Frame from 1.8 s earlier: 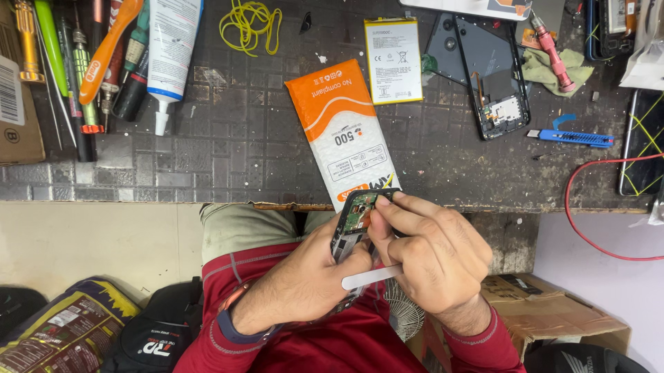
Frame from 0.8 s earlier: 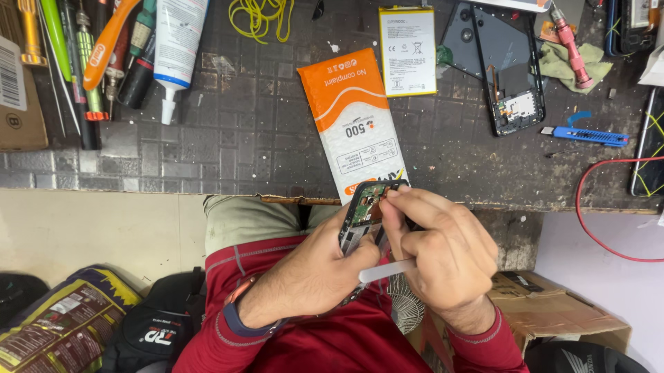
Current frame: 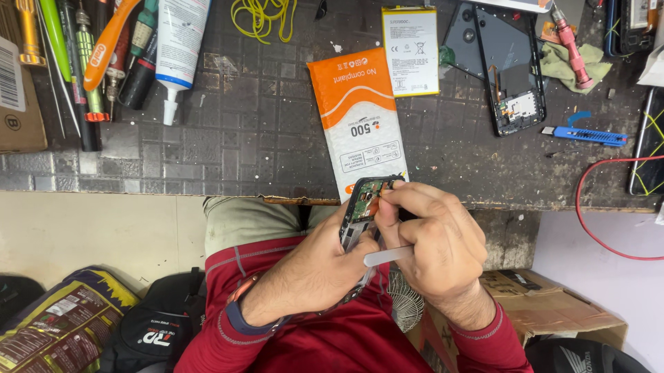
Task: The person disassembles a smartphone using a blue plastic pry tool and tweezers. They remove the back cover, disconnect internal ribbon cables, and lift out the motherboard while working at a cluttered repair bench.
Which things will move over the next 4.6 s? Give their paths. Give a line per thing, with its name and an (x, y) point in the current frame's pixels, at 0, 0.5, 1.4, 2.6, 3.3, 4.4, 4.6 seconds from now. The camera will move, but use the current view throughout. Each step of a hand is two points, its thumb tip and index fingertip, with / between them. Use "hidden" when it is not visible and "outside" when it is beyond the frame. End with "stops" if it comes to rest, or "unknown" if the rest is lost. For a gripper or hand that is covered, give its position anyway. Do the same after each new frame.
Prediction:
opened smartphone with exposed circuit board: (363, 236) (363, 237) (366, 236) (365, 241) (362, 254) (301, 210) (307, 206)
metal tweezers: (397, 254) (409, 254) (415, 251) (585, 17) (624, 23) (435, 86) (412, 67)
white phone battery with yellow edges: (411, 52) (411, 52) (411, 52) (411, 52) (411, 52) (411, 52) (403, 30)
left hand: (368, 239)/(387, 217) (369, 236)/(384, 221) (370, 239)/(389, 209) (376, 241)/(396, 231) (376, 250)/(395, 242) (259, 183)/(319, 149) (287, 196)/(325, 156)
right hand: (378, 198)/(406, 228) (381, 194)/(410, 223) (382, 196)/(414, 225) (535, 53)/(559, 52) (606, 37)/(597, 51) (404, 115)/(443, 88) (408, 93)/(424, 57)

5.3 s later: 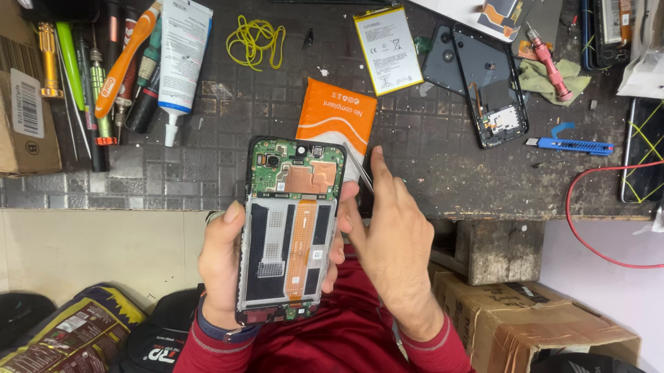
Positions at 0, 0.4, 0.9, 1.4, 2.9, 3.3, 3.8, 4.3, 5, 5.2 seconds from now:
opened smartphone with exposed circuit board: (289, 230) (320, 168) (337, 164) (330, 157) stops
metal tweezers: (361, 169) (437, 166) (492, 166) (479, 170) (406, 225) (412, 225) (513, 186) (625, 126) (595, 181) (595, 181)
blue utility knife: (572, 146) (572, 146) (572, 146) (572, 146) (572, 146) (572, 146) (572, 146) (572, 146) (621, 198) (639, 217)
orange and white packet: (334, 130) (337, 107) (378, 119) (394, 131) stops
left hand: (231, 200)/(335, 184) (341, 200)/(288, 123) (375, 192)/(350, 118) (380, 198)/(371, 124) (383, 197)/(372, 127) (383, 196)/(369, 126) stops
right hand: (347, 199)/(382, 148) (432, 188)/(414, 176) (468, 187)/(478, 170) (438, 178)/(456, 166) (402, 188)/(411, 201) (406, 187)/(420, 204) (509, 190)/(534, 181) (612, 173)/(635, 148) (655, 166)/(651, 164) outside/(658, 199)

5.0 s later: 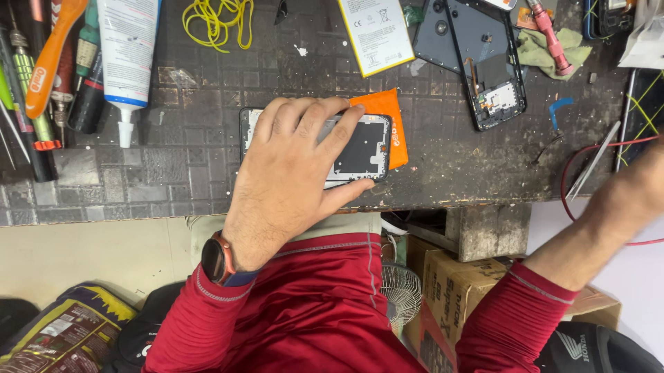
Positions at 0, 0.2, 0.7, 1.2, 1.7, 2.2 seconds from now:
blue utility knife: (623, 180) (643, 201) (510, 197) (461, 191) (447, 193) (468, 192)
right hand: (645, 138)/(641, 136) outside/(648, 172) (517, 186)/(505, 165) (446, 160)/(458, 154) (438, 148)/(454, 138) (438, 155)/(458, 154)

